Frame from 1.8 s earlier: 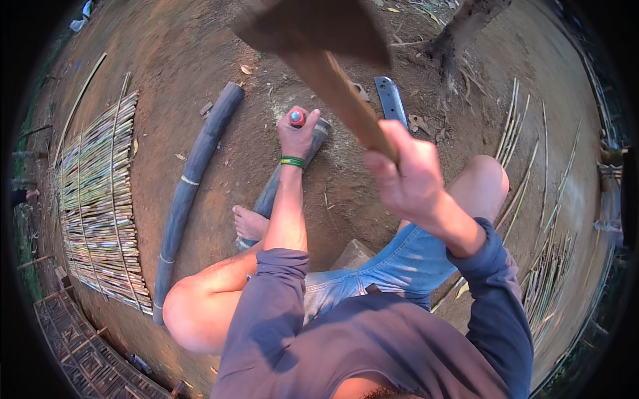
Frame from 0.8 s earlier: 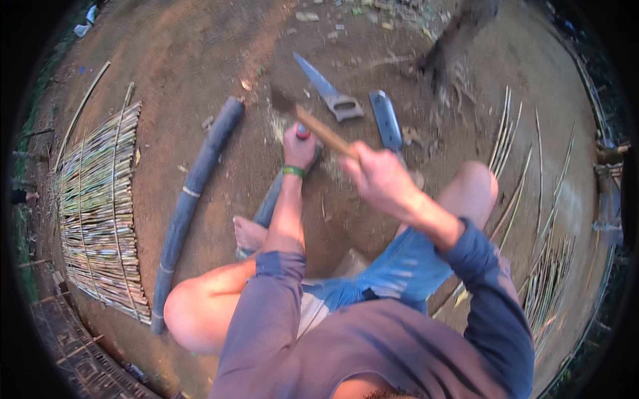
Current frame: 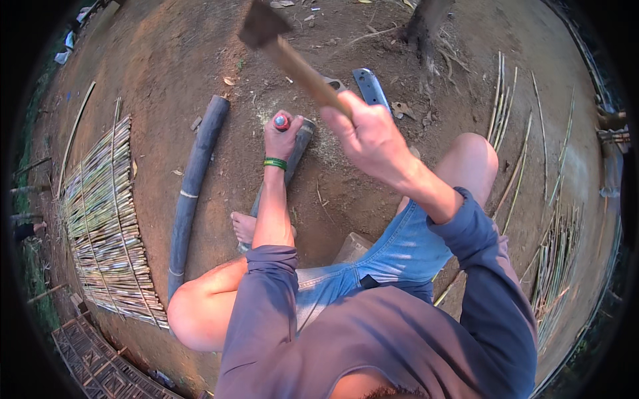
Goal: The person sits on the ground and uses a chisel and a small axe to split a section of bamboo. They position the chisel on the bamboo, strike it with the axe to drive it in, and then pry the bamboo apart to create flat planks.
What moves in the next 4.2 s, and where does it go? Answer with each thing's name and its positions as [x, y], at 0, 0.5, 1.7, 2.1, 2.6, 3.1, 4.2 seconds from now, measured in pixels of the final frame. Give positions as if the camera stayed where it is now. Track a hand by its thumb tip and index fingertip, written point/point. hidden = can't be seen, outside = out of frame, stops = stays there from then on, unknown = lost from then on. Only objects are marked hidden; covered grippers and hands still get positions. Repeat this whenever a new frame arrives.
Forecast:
small wooden-handled axe: [295, 66] [328, 83] [308, 133] [297, 112] [312, 125] [311, 124] [330, 127]
red-handled chisel: [283, 123] [268, 129] [256, 154] [296, 123] [255, 172] [252, 157] [233, 171]
left hand: [302, 117]/[293, 125] [272, 113]/[270, 124] [243, 146]/[247, 151] [321, 102]/[313, 110] [252, 166]/[253, 168] [274, 131]/[269, 139] [147, 284]/[146, 265]
right hand: [325, 114]/[334, 115] [333, 115]/[340, 131] [318, 146]/[327, 145] [324, 147]/[326, 143] [319, 140]/[327, 139] [318, 142]/[327, 145] [155, 217]/[146, 212]

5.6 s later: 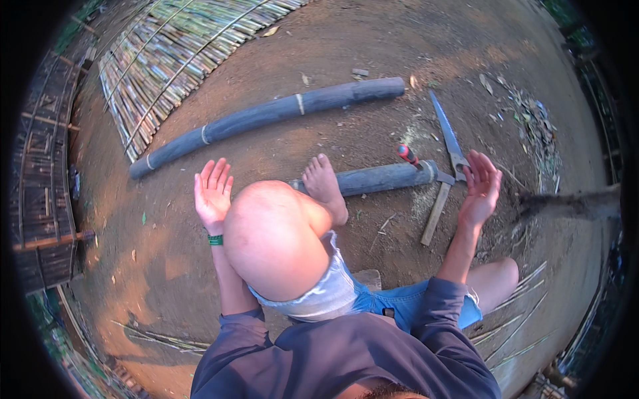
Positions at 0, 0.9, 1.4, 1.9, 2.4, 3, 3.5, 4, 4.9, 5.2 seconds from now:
red-handled chisel: [411, 159] [401, 156] [373, 161] [341, 84] [334, 135] [352, 144] [331, 79] [357, 118] [382, 183] [386, 173]
left hand: [192, 175]/[211, 160] [398, 164]/[387, 151] [368, 171]/[355, 166] [331, 91]/[324, 86] [318, 136]/[307, 124] [332, 144]/[326, 133] [307, 83]/[292, 71] [350, 124]/[334, 126] [370, 188]/[368, 172] [380, 173]/[372, 157]
right hand: [499, 172]/[482, 154] [406, 185]/[424, 159] [409, 192]/[432, 161] [419, 176]/[425, 160] [418, 171]/[423, 165] [416, 168]/[433, 163] [411, 169]/[427, 169] [411, 171]/[426, 173] [412, 168]/[428, 168] [414, 173]/[430, 170]

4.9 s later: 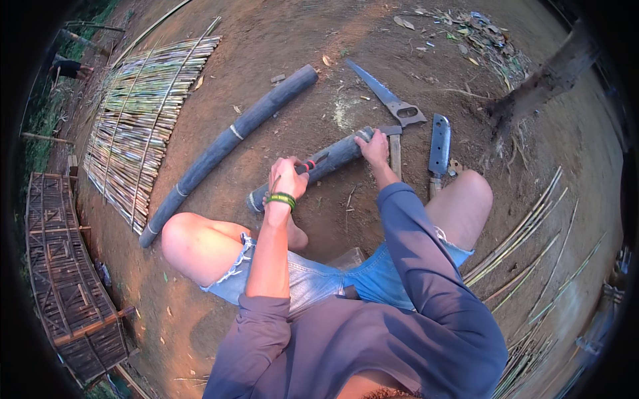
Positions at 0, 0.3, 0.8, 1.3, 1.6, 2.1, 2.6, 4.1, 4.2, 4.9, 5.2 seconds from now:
red-handled chisel: [310, 165] [303, 155] [311, 146] [316, 142] [316, 141] [317, 140] [313, 136] [314, 129] stops
left hand: [304, 174]/[298, 161] [302, 158]/[290, 147] [319, 141]/[314, 137] [325, 138]/[321, 134] [324, 137]/[320, 133] [328, 136]/[323, 134] [322, 130]/[318, 130] [324, 123]/[319, 121] stops
right hand: [356, 138]/[375, 130] [360, 141]/[379, 131] [361, 141]/[379, 132] [362, 142]/[379, 132] [361, 141]/[379, 132] [364, 140]/[381, 131] [379, 154]/[396, 141] [349, 158]/[356, 136] [348, 158]/[356, 136] unknown

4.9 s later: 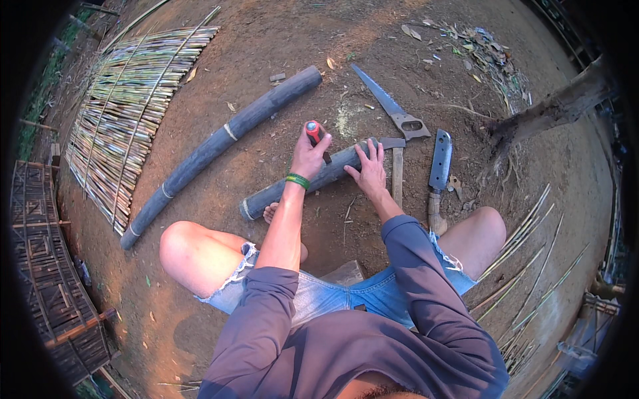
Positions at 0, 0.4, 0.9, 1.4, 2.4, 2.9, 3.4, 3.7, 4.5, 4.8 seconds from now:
small wooden-handled axe: [397, 168] [397, 168] [397, 168] [402, 165] [334, 71] [388, 98] [402, 166] [397, 165] [356, 140] [355, 139]
red-handled chisel: [318, 139] [317, 138] [319, 139] [321, 139] [321, 136] [328, 141] [332, 141] [319, 140] [251, 171] [254, 171]
left hand: [329, 135]/[324, 134] [329, 134]/[322, 133] [330, 136]/[325, 136] [334, 136]/[327, 135] [333, 137]/[324, 133] [338, 138]/[328, 137] [346, 137]/[338, 137] [334, 133]/[328, 141] [257, 154]/[255, 161] [262, 156]/[259, 164]

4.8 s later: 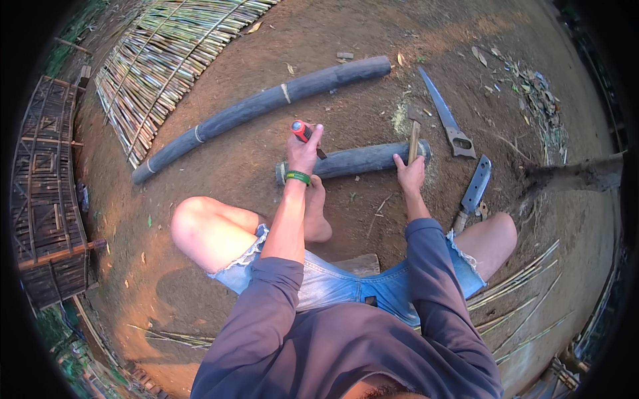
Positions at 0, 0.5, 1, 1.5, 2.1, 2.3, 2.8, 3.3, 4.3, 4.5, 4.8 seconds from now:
small wooden-handled axe: [414, 139] [415, 138] [412, 130] [325, 66] [343, 128] [360, 82] [412, 112] [426, 184] [427, 189] stops
red-handled chisel: [308, 138] [313, 134] [316, 132] [313, 134] [319, 133] [316, 131] [317, 130] [316, 143] [354, 169] [343, 186] [341, 201]
left hand: [321, 126]/[315, 133] [328, 126]/[321, 135] [332, 129]/[324, 133] [329, 129]/[322, 138] [335, 129]/[327, 135] [331, 128]/[323, 135] [334, 126]/[327, 135] [331, 130]/[324, 144] [316, 177]/[296, 145] [316, 183]/[301, 154] [318, 184]/[303, 156]
right hand: [394, 155]/[415, 159] [395, 155]/[415, 160] [405, 146]/[412, 156] [349, 125]/[355, 117] [367, 161]/[378, 162] [372, 139]/[378, 142] [405, 143]/[411, 149] [408, 171]/[428, 168] [359, 171]/[365, 173] [343, 199]/[350, 186] [338, 224]/[352, 200]

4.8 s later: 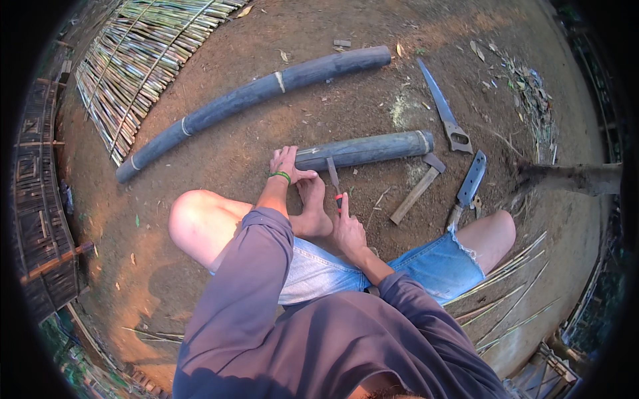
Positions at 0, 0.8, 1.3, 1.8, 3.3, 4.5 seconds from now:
red-handled chisel: [338, 195] [400, 181] [414, 165] [398, 176] [409, 128] [410, 143]
short thick bamboo section: [357, 152] [364, 147] [378, 111] [412, 130] [335, 154] [333, 156]
left hand: [313, 176]/[297, 147] [314, 172]/[298, 144] [346, 147]/[324, 132] [372, 134]/[359, 128] [354, 168]/[342, 138] [350, 169]/[343, 141]
right hand: [336, 218]/[350, 193] [400, 205]/[404, 195] [401, 180]/[406, 178] [389, 185]/[402, 183] [403, 146]/[414, 135] [402, 158]/[414, 152]

